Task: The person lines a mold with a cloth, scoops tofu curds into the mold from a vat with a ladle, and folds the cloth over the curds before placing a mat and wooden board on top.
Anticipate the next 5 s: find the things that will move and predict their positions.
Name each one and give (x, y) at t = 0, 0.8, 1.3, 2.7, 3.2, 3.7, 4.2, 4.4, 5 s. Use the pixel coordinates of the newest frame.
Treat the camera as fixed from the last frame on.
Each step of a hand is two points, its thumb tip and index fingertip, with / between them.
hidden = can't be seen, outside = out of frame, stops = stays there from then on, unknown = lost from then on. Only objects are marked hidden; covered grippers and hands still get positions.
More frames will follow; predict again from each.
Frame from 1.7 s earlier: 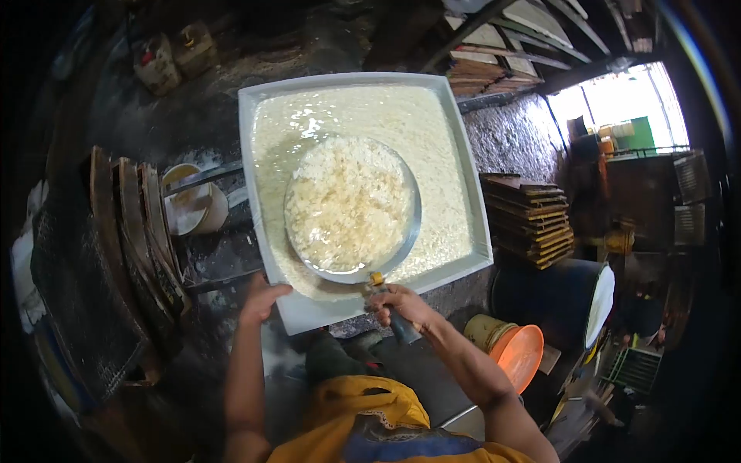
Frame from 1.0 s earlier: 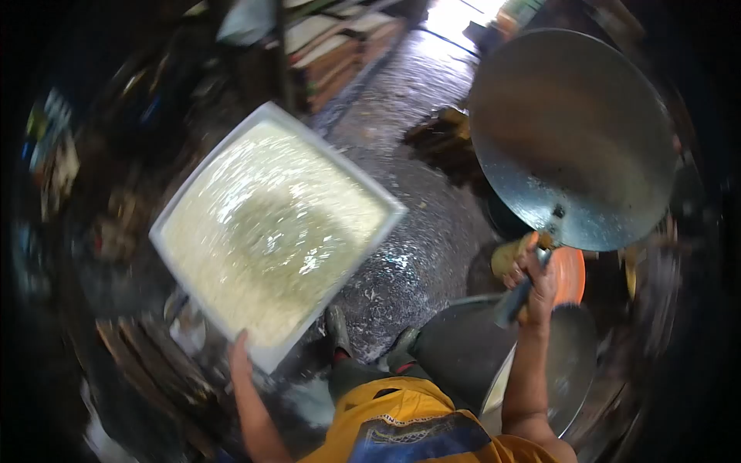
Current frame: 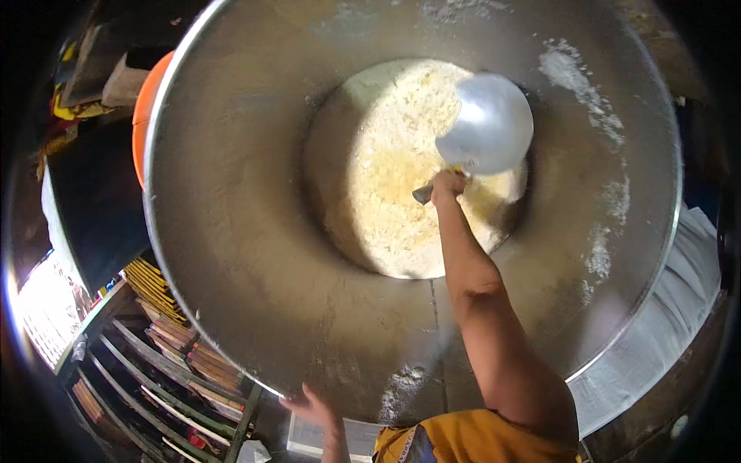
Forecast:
large metal ladle: (484, 127) (342, 192) (386, 302) outside outside (428, 150) (347, 175) (362, 218) (447, 259)
left hand: (304, 386)/(281, 388) (304, 390)/(280, 395) (303, 391)/(275, 391) (366, 442)/(363, 439) (353, 458)/(356, 439) (312, 409)/(291, 396) (306, 383)/(282, 393) (305, 384)/(278, 396) (307, 387)/(283, 388)
right hand: (444, 171)/(449, 173) (378, 246)/(380, 243) (451, 367)/(455, 365) outside outside (426, 239)/(435, 237) (399, 204)/(401, 195) (416, 221)/(415, 218) (500, 280)/(503, 275)

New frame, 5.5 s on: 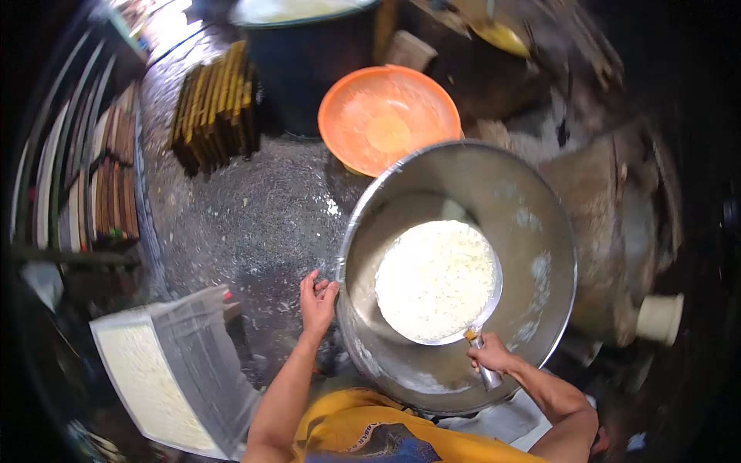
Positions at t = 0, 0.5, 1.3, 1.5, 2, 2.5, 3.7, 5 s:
large metal ladle: (439, 285) (177, 350) (112, 371) (70, 324) (479, 226) (402, 280) (505, 239) (122, 374)
left hand: (334, 287)/(317, 273) (193, 406)/(198, 397) (199, 406)/(200, 399) (188, 411)/(189, 402) (257, 316)/(253, 306) (360, 277)/(328, 266) (337, 284)/(323, 271) (191, 402)/(193, 397)
right hand: (469, 353)/(471, 351) (234, 415)/(238, 414) (145, 391)/(145, 386) (113, 362)/(111, 353) (413, 258)/(414, 267) (389, 272)/(391, 273) (467, 298)/(467, 305) (150, 389)/(152, 386)

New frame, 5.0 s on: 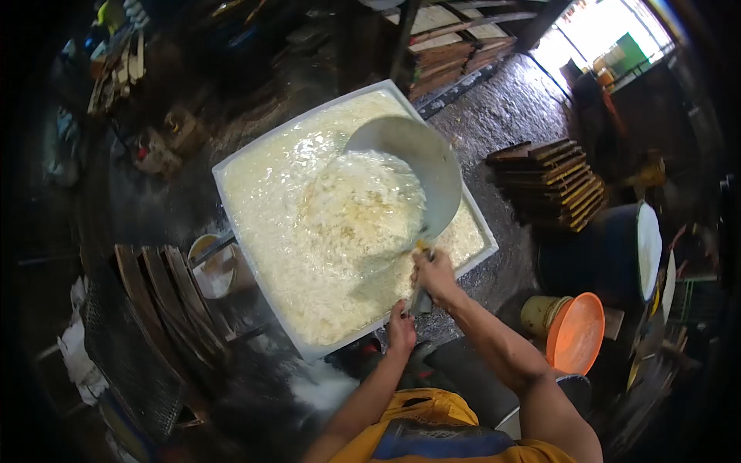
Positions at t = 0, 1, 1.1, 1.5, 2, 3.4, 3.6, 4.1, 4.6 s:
large metal ladle: (399, 185) (477, 398) (460, 400) (456, 425) (526, 441) (366, 224) (405, 205) (446, 202) (636, 382)
left hand: (395, 305)/(398, 301) (544, 392)/(545, 376) (541, 391)/(545, 375) (538, 380)/(547, 362) (541, 390)/(545, 377) (399, 304)/(403, 302) (404, 306)/(406, 302) (399, 303)/(401, 298) (468, 326)/(454, 323)
right hand: (415, 255)/(419, 257) (489, 385)/(489, 387) (476, 384)/(475, 385) (457, 414)/(455, 414) (508, 440)/(507, 441) (402, 290)/(405, 295) (429, 275)/(433, 277) (449, 272)/(451, 272) (591, 398)/(590, 396)

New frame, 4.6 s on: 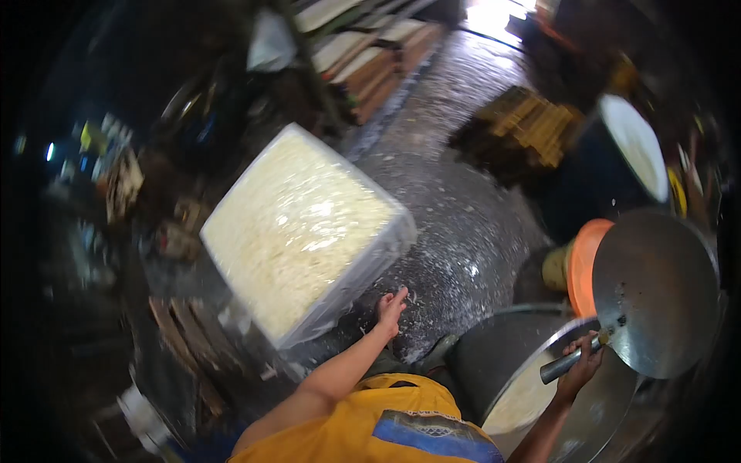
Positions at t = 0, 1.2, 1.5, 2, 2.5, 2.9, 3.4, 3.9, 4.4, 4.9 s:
large metal ladle: (652, 296) (582, 389) (618, 348) (359, 248) (312, 189) (440, 144) (565, 306) (556, 312) (548, 318) (548, 318)
white lining cloth: (307, 234) (307, 234) (307, 234) (307, 234) (307, 234) (307, 234) (307, 234) (307, 234) (317, 249) (316, 260)
left hand: (404, 292)/(400, 294) (549, 341)/(542, 336) (532, 337)/(525, 328) (340, 294)/(347, 288) (333, 286)/(337, 284) (330, 285)/(339, 280) (344, 381)/(338, 386) (349, 340)/(346, 337) (356, 305)/(350, 303) (357, 306)/(354, 304)
right hand: (584, 339)/(586, 336) (564, 393)/(562, 395) (586, 381)/(584, 383) (364, 315)/(363, 318) (321, 234)/(324, 233) (468, 239)/(475, 217) (583, 347)/(585, 341) (583, 323)/(588, 323) (483, 321)/(482, 305) (393, 270)/(393, 270)

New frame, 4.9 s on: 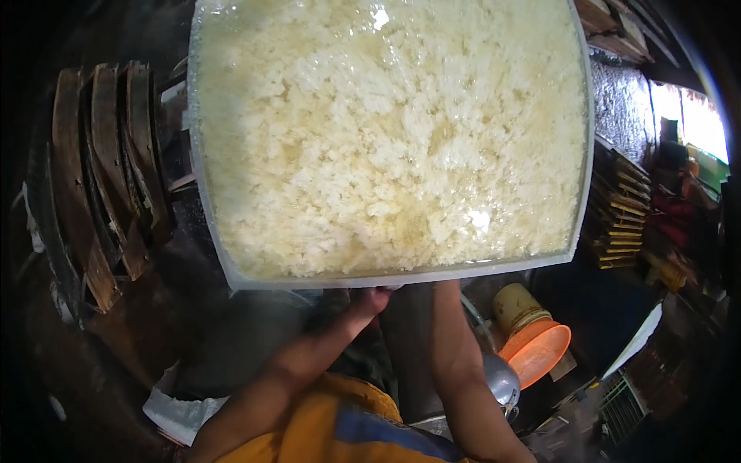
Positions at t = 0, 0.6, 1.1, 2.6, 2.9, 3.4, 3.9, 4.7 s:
white lining cloth: (388, 145) (416, 217) (460, 381) (387, 127) (382, 95) (391, 60) (402, 50) (398, 81)
left hand: (391, 266)/(384, 251) (206, 263)/(215, 249) unknown
right hand: (450, 229)/(444, 221) (619, 348)/(614, 340) unknown

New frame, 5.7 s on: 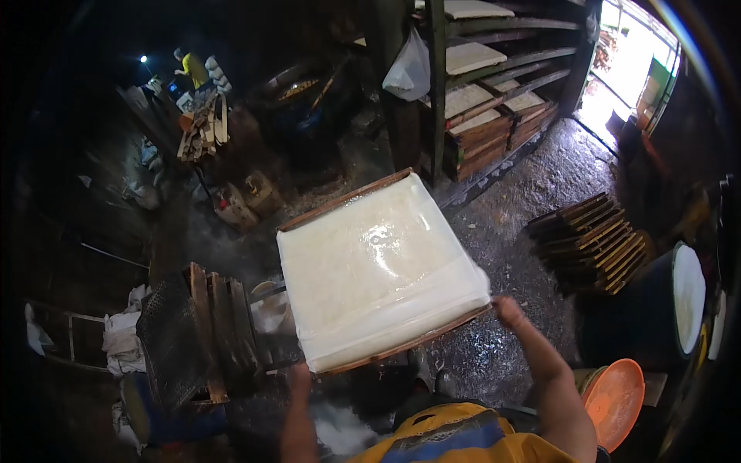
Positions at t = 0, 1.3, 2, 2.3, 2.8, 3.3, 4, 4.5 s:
white lining cloth: (380, 275) (443, 227) (443, 227) (443, 227) (429, 250) (416, 281) (450, 266) (409, 271)
black woven mat: (168, 341) (181, 350) (289, 307) (370, 273) (362, 290) (352, 298) stops
left hand: (307, 368)/(306, 363) (193, 376)/(197, 377) (240, 394)/(232, 376) (310, 338)/(304, 327) (317, 332)/(307, 328) (451, 203)/(447, 194) (462, 193)/(457, 187) (281, 305)/(280, 309)
right hand: (497, 304)/(494, 303) (257, 392)/(261, 387) (352, 333)/(357, 326) (455, 277)/(462, 267) (480, 271)/(485, 260) (487, 268)/(480, 267) (513, 236)/(514, 234) (388, 331)/(394, 310)

